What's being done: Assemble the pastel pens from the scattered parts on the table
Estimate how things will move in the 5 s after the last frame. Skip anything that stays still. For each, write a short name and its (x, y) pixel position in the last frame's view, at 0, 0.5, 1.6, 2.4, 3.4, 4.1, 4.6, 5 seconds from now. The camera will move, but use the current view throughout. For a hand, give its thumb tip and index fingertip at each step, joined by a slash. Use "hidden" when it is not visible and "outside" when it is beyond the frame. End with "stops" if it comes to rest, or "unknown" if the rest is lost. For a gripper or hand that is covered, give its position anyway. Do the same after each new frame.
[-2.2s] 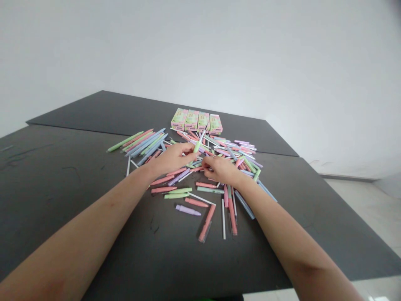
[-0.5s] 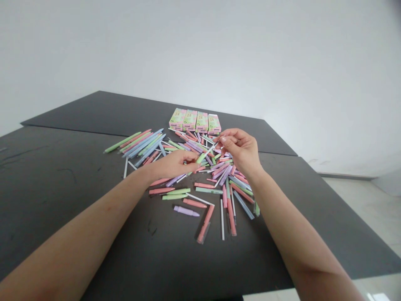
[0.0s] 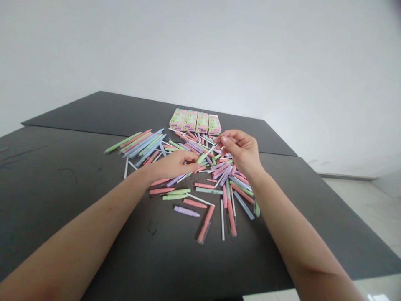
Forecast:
green pen barrel with refill: (202, 158) (202, 157) (200, 154) (200, 152) (202, 159) (204, 156) (203, 152) (198, 151)
green pen tip section: hidden hidden hidden (221, 144) (238, 131) (226, 139) (224, 144) (221, 147)
left hand: (201, 167)/(193, 172) (201, 167)/(193, 171) (199, 164)/(192, 168) (198, 163)/(191, 168) (201, 168)/(193, 172) (201, 164)/(196, 170) (202, 158)/(204, 163) (201, 156)/(207, 151)
right hand: (223, 139)/(221, 139) (216, 145)/(215, 144) (223, 151)/(216, 150) (222, 144)/(219, 144) (234, 132)/(231, 133) (219, 145)/(218, 145) (217, 149)/(217, 146) (215, 151)/(214, 148)

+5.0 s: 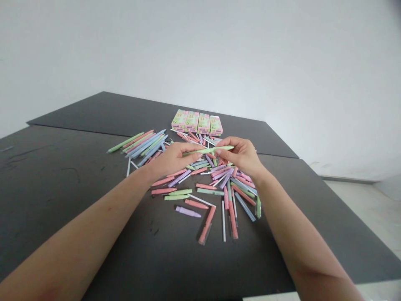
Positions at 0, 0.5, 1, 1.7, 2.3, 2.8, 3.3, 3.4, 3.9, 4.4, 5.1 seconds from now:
green pen barrel with refill: (200, 151) (196, 150) (194, 153) (191, 152) (191, 152) (193, 152) (198, 150) (197, 150) (199, 148) (199, 149) (166, 140)
green pen tip section: (223, 148) (220, 150) (219, 151) (216, 150) (214, 152) (212, 153) (209, 153) (209, 153) (209, 150) (212, 150) (175, 133)
left hand: (204, 156)/(209, 152) (203, 156)/(208, 151) (200, 157)/(205, 151) (199, 156)/(204, 150) (198, 157)/(203, 150) (196, 155)/(202, 150) (195, 154)/(201, 150) (195, 154)/(201, 150) (194, 152)/(200, 148) (194, 153)/(199, 148) (165, 143)/(168, 144)
right hand: (217, 152)/(216, 149) (215, 149)/(218, 159) (218, 158)/(218, 150) (216, 155)/(218, 152) (215, 155)/(217, 154) (212, 155)/(212, 153) (211, 150)/(216, 162) (211, 153)/(213, 157) (212, 151)/(214, 152) (211, 152)/(212, 151) (213, 149)/(212, 148)

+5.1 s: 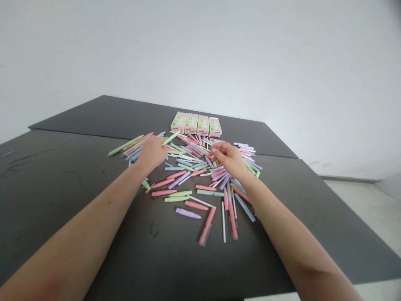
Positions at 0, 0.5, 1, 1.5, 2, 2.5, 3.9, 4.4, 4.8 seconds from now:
green pen barrel with refill: (165, 143) (160, 146) (155, 150) stops
green pen tip section: (174, 135) (163, 136) (151, 136) stops
left hand: (165, 145)/(167, 146) (158, 152)/(154, 138) (168, 149)/(173, 145) (184, 162)/(187, 163) (182, 163)/(185, 164) (184, 160)/(187, 159) (186, 162)/(188, 161) stops
right hand: (212, 150)/(211, 149) (208, 158)/(207, 157) (208, 160)/(205, 161) (208, 168)/(198, 166) (209, 169)/(200, 166) (209, 166)/(204, 165) (241, 163)/(236, 164) (240, 189)/(236, 180) (234, 174)/(232, 174)

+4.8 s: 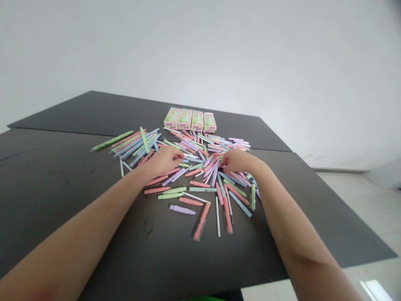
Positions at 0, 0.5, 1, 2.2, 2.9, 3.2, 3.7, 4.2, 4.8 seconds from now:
blue pen barrel: hidden hidden hidden hidden (205, 154) (205, 148) (194, 142) (190, 138) (204, 151)
left hand: (180, 159)/(184, 159) (180, 158)/(185, 159) (181, 158)/(185, 158) (189, 158)/(193, 157) (203, 160)/(206, 155) (198, 154)/(202, 151) (188, 148)/(190, 152) (189, 148)/(192, 150) (199, 158)/(202, 160)
right hand: (228, 169)/(227, 169) (224, 176)/(225, 177) (220, 160)/(220, 161) (236, 178)/(239, 179) (213, 153)/(212, 152) (213, 146)/(207, 147) (220, 149)/(215, 148) (216, 162)/(208, 158) (214, 146)/(212, 150)

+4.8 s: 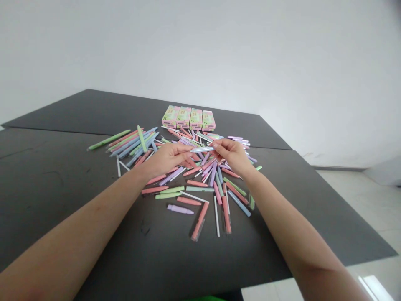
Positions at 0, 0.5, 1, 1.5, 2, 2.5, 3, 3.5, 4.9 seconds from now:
blue pen barrel: (202, 150) (201, 148) (200, 151) (190, 145) (191, 142) (194, 143) stops
white pen refill: hidden hidden hidden hidden (192, 167) (224, 134) (219, 137) (219, 137) (207, 140)
left hand: (196, 156)/(200, 159) (193, 152)/(193, 161) (195, 154)/(198, 156) (190, 150)/(190, 155) (189, 147)/(185, 156) (189, 149)/(188, 156) (191, 151)/(193, 155) (191, 151)/(193, 154) (190, 149)/(186, 158)
right hand: (212, 144)/(210, 149) (213, 145)/(211, 146) (203, 155)/(202, 150) (198, 175)/(195, 178) (202, 162)/(201, 164) (237, 129)/(237, 128) (234, 130)/(233, 130) (234, 130)/(232, 130) (201, 170)/(201, 171)

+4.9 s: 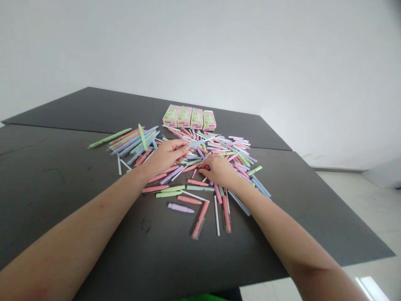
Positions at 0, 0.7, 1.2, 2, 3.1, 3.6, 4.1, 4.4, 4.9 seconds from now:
right hand: (202, 169)/(202, 170) (207, 158)/(206, 161) (225, 136)/(223, 135) (227, 135)/(227, 134) (222, 137)/(224, 137) (217, 141)/(218, 140) (221, 138)/(220, 139) (221, 139)/(219, 140) (219, 155)/(226, 163)

